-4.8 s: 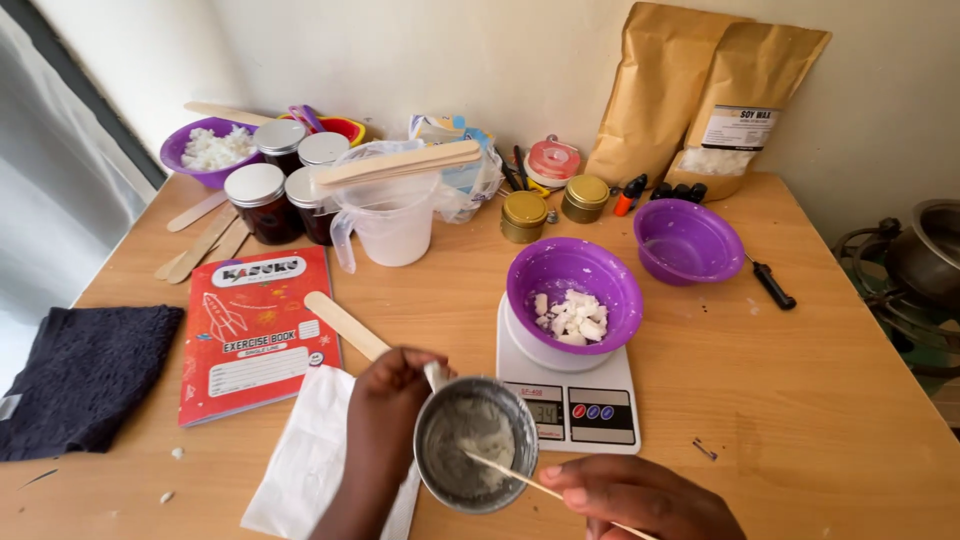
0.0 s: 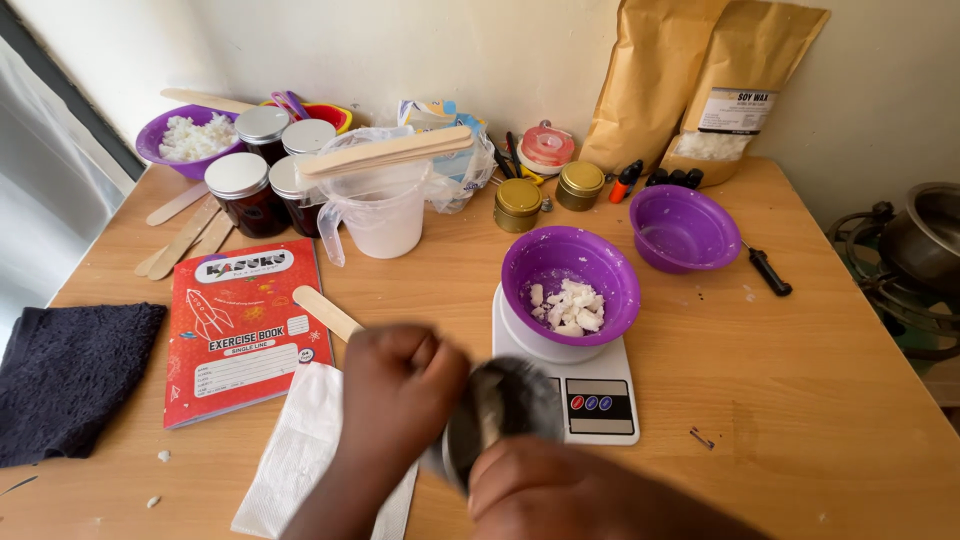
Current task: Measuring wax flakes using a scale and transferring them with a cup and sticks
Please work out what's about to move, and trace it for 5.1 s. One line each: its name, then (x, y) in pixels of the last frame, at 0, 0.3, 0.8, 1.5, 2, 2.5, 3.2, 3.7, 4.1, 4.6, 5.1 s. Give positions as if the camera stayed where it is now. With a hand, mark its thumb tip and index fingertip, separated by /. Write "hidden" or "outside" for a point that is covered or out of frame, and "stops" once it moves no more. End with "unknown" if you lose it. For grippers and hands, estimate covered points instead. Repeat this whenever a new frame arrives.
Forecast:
small metal cup with handle: (495, 420) (551, 288) (598, 262) (598, 202) (587, 203) (582, 192) (548, 166) (571, 200) (555, 195) (549, 190) (544, 186)
wide wooden stick with waxy tip: (489, 428) (635, 281) (654, 216) (677, 298) (696, 302) (699, 308) (694, 298) (655, 299) (681, 314) stops
left hand: (447, 354)/(411, 387) (571, 208)/(524, 203) (595, 211)/(560, 219) (626, 238)/(597, 256) (612, 249)/(593, 262) (620, 224)/(583, 246) (540, 152)/(505, 191) (524, 154)/(500, 183) (503, 146)/(479, 181) (492, 151)/(475, 180) (483, 145)/(466, 178)
right hand: outside (660, 360)/(648, 369) (770, 190)/(705, 255) (686, 285)/(671, 285) (717, 295)/(701, 300) (728, 299)/(714, 305) (740, 314)/(728, 309) (687, 315)/(670, 318) (716, 325)/(703, 337) stops

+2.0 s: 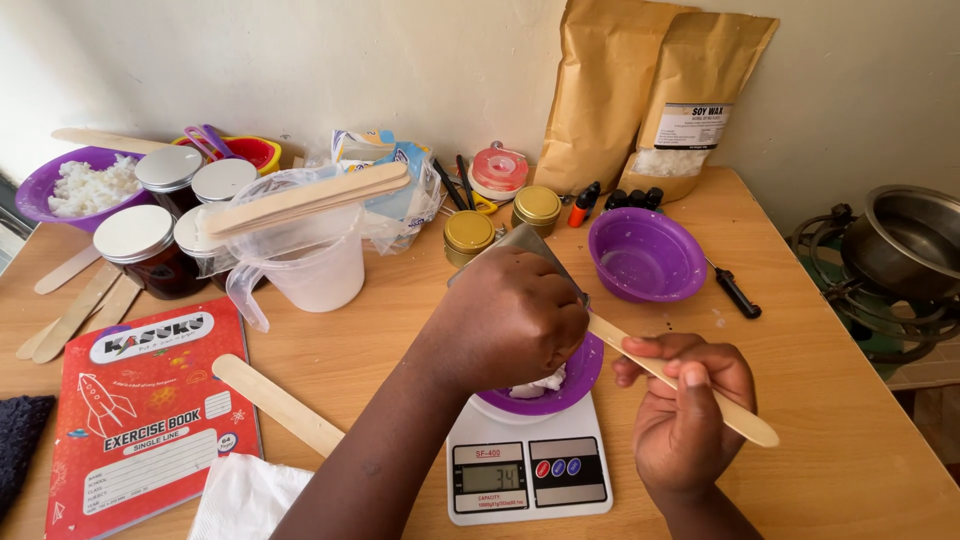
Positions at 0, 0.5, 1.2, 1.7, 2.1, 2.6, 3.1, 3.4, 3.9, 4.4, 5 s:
small metal cup with handle: (537, 262) (529, 256) (482, 235) (515, 268) (497, 260) (491, 252) (485, 247) (471, 243) (515, 263) (470, 237) (525, 263)
wide wooden stick with waxy tip: (667, 374) (671, 382) (664, 374) (621, 379) (651, 394) (652, 394) (658, 398) (682, 391) (620, 313) (634, 310) (608, 296)
left hand: (568, 315)/(548, 331) (574, 293)/(533, 320) (472, 217)/(432, 269) (458, 214)/(427, 257) (434, 205)/(404, 254) (422, 209)/(400, 249) (411, 203)/(389, 249) (401, 196)/(375, 245) (449, 209)/(420, 264) (395, 199)/(369, 244) (458, 224)/(428, 261)
right hand: (691, 368)/(673, 371) (703, 375)/(688, 376) (718, 400)/(704, 384) (657, 404)/(639, 398) (692, 412)/(677, 421) (692, 414)/(678, 426) (696, 423)/(682, 430) (753, 416)/(713, 409) (696, 315)/(661, 308) (706, 308)/(674, 310) (680, 304)/(659, 295)

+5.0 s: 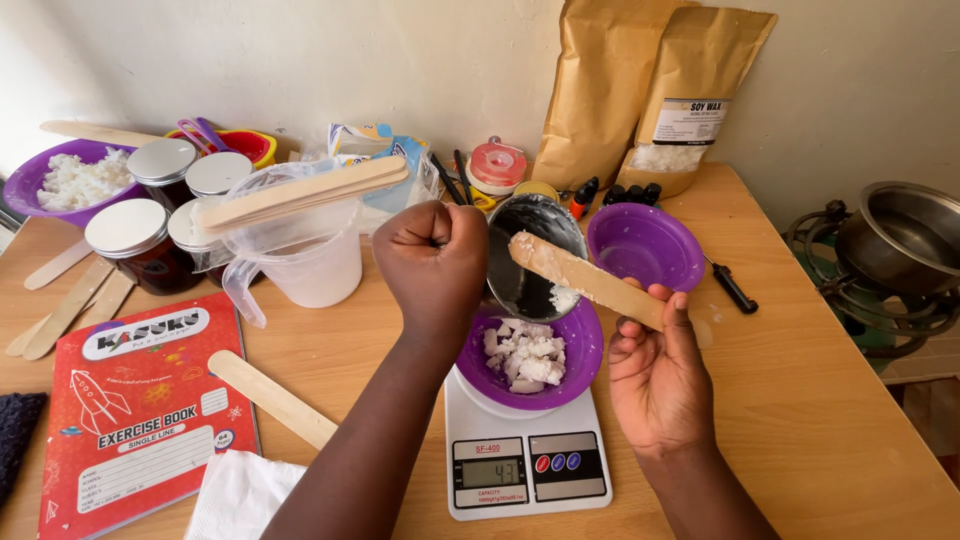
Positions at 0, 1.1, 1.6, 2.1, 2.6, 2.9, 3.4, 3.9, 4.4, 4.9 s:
small metal cup with handle: (526, 258) (511, 254) (498, 252) (457, 236) (500, 242) (534, 257) (526, 252) (509, 245) (496, 281) (555, 289)
wide wooden stick with waxy tip: (607, 291) (624, 312) (613, 328) (631, 333) (648, 352) (661, 353) (669, 348) (658, 344) (679, 334) (637, 344)
left hand: (458, 218)/(428, 255) (449, 209)/(423, 242) (430, 208)/(405, 246) (390, 201)/(360, 233) (494, 242)/(453, 285) (569, 293)/(533, 317) (542, 272)/(503, 308) (508, 241)/(468, 291) (456, 211)/(414, 259) (553, 257)/(491, 294)
right hand: (680, 299)/(659, 290) (694, 356)/(661, 359) (649, 366)/(625, 364) (670, 368)/(645, 370) (720, 354)/(661, 367) (704, 324)/(651, 357) (738, 330)/(675, 354) (727, 311)/(666, 346) (806, 380)/(727, 329) (687, 355)/(632, 341)

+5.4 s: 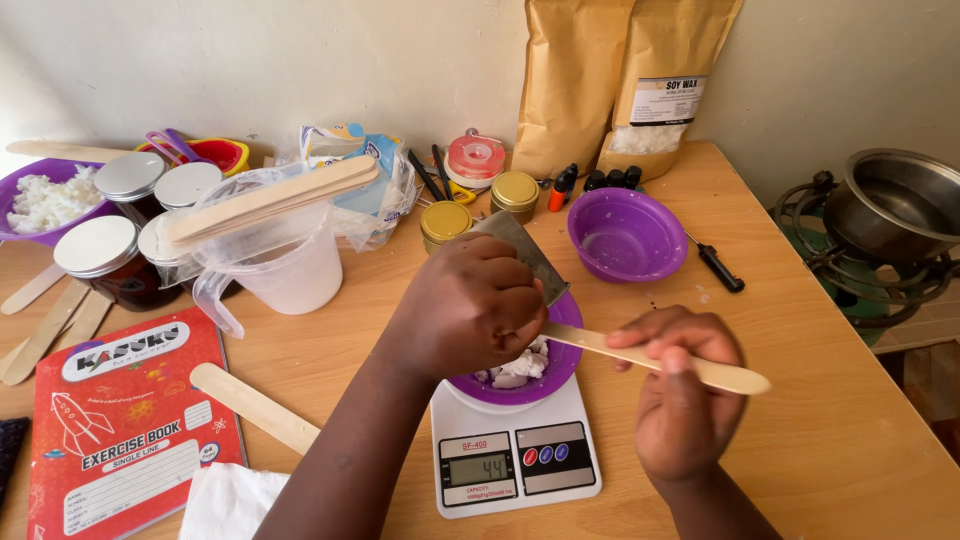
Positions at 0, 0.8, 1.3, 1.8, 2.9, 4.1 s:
small metal cup with handle: (518, 262) (385, 221) outside outside outside outside
wide wooden stick with waxy tip: (638, 354) (679, 329) outside outside outside outside
left hand: (547, 286)/(507, 316) (273, 173)/(223, 233) outside outside outside outside
right hand: (671, 351)/(653, 357) (794, 352)/(737, 327) outside outside outside outside

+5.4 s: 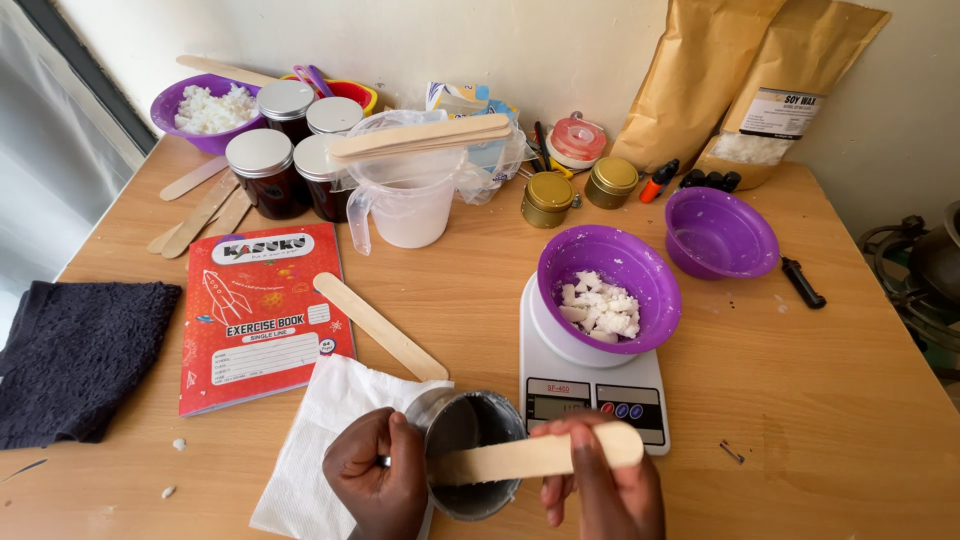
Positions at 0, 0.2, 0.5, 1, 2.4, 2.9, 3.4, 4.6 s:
small metal cup with handle: (468, 451) (458, 445) (466, 433) (450, 397) (447, 402) (444, 450) (445, 438) (406, 329)
wide wooden stick with waxy tip: (534, 457) (519, 494) (535, 501) (532, 427) (506, 451) (507, 482) (482, 422) (721, 400)
left hand: (395, 413)/(384, 473) (387, 414)/(378, 477) (401, 374)/(373, 427) (393, 338)/(365, 385) (388, 352)/(353, 396) (412, 371)/(369, 412) (410, 366)/(374, 413) (341, 317)/(323, 365)
right hand: (581, 438)/(551, 440) (553, 492)/(546, 484) (556, 519)/(547, 504) (551, 430)/(532, 420) (496, 460)/(509, 470) (508, 521)/(507, 505) (458, 429)/(476, 435) (749, 423)/(742, 391)

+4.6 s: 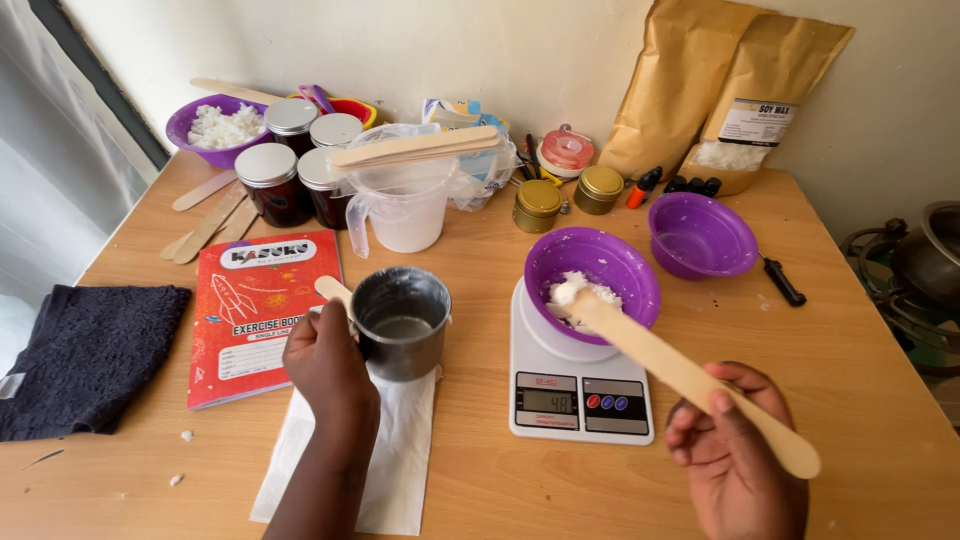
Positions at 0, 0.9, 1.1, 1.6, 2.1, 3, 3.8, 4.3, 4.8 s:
small metal cup with handle: (401, 322) (444, 285) stops
wide wooden stick with waxy tip: (690, 381) (683, 375) (683, 374) (659, 338) (698, 362) (718, 294) (734, 314) (746, 323) (725, 294)
wide wooden stick: (339, 295) (339, 295) (339, 295) (339, 295) (333, 295) (626, 226) (620, 234) (594, 225) (589, 217)
left hand: (340, 311)/(323, 355) (319, 228)/(326, 240) (186, 185)/(192, 192) (277, 263)/(286, 260) (320, 324)/(318, 328) (559, 295)/(558, 266) (561, 314)/(567, 283) (548, 308)/(550, 275) (541, 302)/(542, 270)
right hand: (714, 400)/(710, 372) (725, 382)/(706, 364) (727, 379)/(709, 363) (703, 346)/(687, 328) (749, 370)/(728, 349) (712, 288)/(700, 268) (723, 299)/(708, 285) (732, 303)/(716, 290) (722, 298)/(704, 273)

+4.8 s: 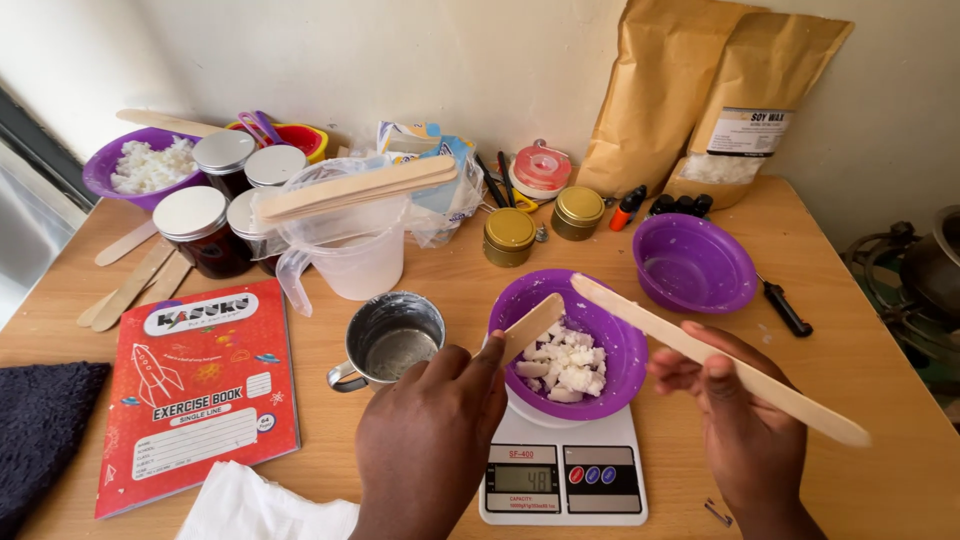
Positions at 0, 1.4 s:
wide wooden stick with waxy tip: (717, 360) (673, 409)
wide wooden stick: (513, 341) (545, 351)
left hand: (499, 376)/(498, 336) (525, 391)/(528, 345)
right hand: (713, 367)/(691, 331) (645, 394)/(647, 363)

